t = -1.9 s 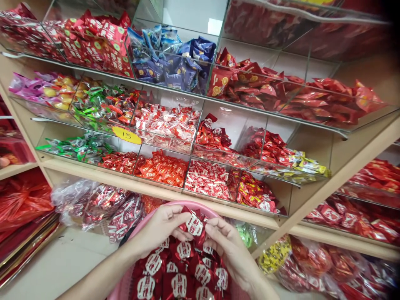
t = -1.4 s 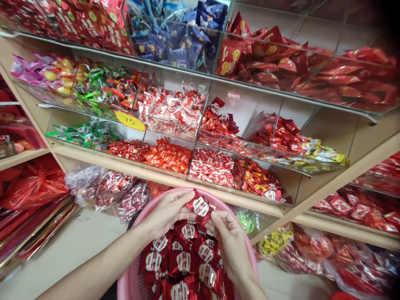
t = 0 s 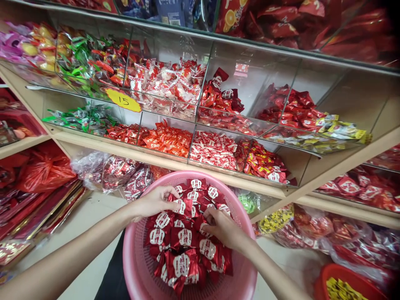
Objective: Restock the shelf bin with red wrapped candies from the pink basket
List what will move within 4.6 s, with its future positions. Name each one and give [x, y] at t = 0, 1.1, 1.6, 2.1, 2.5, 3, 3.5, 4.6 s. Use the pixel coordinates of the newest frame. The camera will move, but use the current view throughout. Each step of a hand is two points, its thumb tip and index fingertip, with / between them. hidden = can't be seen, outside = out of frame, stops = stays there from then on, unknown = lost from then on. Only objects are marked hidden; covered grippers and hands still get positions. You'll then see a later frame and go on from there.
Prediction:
red candy packet with white label: hidden hidden [242, 102] [254, 86] [199, 187] [203, 205] [203, 219] [204, 230]
left hand: [182, 207]/[183, 202] [180, 225]/[180, 219] unknown
right hand: [205, 226]/[207, 224] [228, 152]/[223, 159] [242, 107]/[238, 109] [266, 89]/[259, 95] [216, 215]/[206, 198] [216, 211]/[214, 214] [219, 219]/[215, 222] [235, 218]/[232, 216]

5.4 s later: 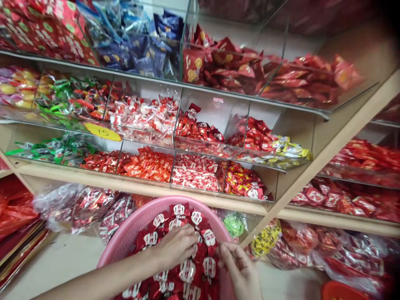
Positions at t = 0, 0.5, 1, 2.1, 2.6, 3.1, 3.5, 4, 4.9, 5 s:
red candy packet with white label: [193, 111] [193, 111] [190, 109] [198, 114] [198, 137] [198, 175] [185, 219] [189, 235] [187, 225] [187, 224]
left hand: [198, 246]/[196, 249] [218, 129]/[217, 131] [191, 99]/[193, 105] [202, 112]/[200, 108] [204, 115]/[215, 110] [175, 188]/[195, 178] [179, 215]/[186, 205] [173, 235]/[169, 242] [167, 230]/[160, 238] [166, 228]/[160, 238]

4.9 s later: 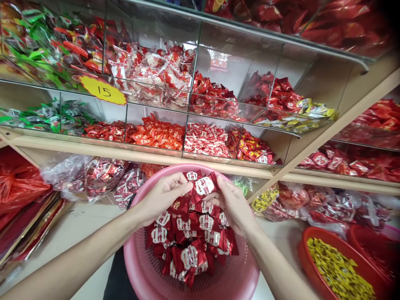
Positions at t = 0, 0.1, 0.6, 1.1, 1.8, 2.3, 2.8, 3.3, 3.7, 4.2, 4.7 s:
red candy packet with white label: [204, 186] [203, 185] [204, 201] [191, 196] hidden hidden hidden hidden hidden hidden hidden
red candy packet with white label: hidden hidden hidden hidden [160, 186] [184, 184] [181, 192] [189, 188] [193, 179] [208, 177] [212, 185]
left hand: [194, 184]/[187, 193] [193, 183]/[187, 193] [195, 192]/[196, 193] [187, 183]/[179, 193] [163, 171]/[167, 178] [173, 181]/[172, 172] [184, 191]/[191, 195] [184, 189]/[185, 186] [182, 176]/[178, 181] [204, 174]/[202, 171] [208, 182]/[210, 179]
right hand: [216, 178]/[210, 188] [216, 178]/[211, 185] [207, 185]/[205, 193] [191, 199]/[192, 190] [173, 196]/[170, 196] [193, 183]/[191, 186] [192, 188]/[190, 182] [201, 190]/[199, 190] [206, 183]/[206, 189] [209, 184]/[208, 181] [218, 178]/[217, 176]

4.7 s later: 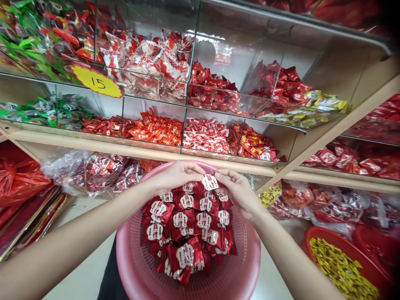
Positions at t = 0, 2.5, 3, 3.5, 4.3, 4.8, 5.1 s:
red candy packet with white label: hidden [254, 58] [230, 156] [219, 184] [210, 196] [210, 205] [211, 201]
left hand: [205, 179]/[207, 175] [243, 50]/[238, 56] [222, 147]/[212, 153] [208, 176]/[198, 183] [205, 191]/[202, 174] [198, 197]/[197, 201] [191, 200]/[196, 185]

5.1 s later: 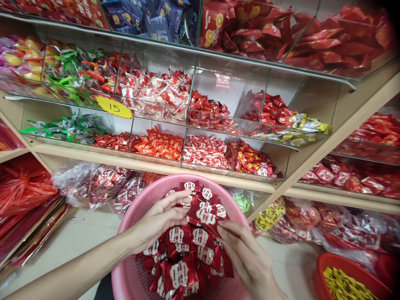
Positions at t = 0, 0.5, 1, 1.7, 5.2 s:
red candy packet with white label: [206, 213] [210, 223] [227, 222] [226, 233] hidden
left hand: [187, 211]/[193, 198] [210, 216]/[213, 202] [224, 234]/[225, 215] [218, 231]/[219, 216] [241, 145]/[242, 150]
right hand: [224, 243]/[215, 229] [228, 229]/[225, 211] [227, 228]/[226, 220] [239, 223]/[240, 240] [246, 175]/[242, 165]

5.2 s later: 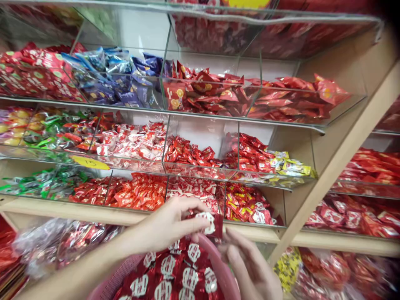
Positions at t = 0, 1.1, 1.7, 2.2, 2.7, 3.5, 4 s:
red candy packet with white label: [206, 223] [198, 258] [199, 263] [196, 277] [195, 272] [183, 269] outside
left hand: [212, 223]/[216, 224] [186, 247]/[187, 257] [185, 250]/[186, 248] [182, 261]/[183, 272] [182, 271]/[187, 260] [181, 265]/[187, 241] outside
right hand: [228, 254]/[224, 233] [213, 263]/[209, 258] [217, 268]/[214, 274] [214, 269]/[211, 276] [207, 263]/[206, 271] [193, 270]/[190, 260] outside

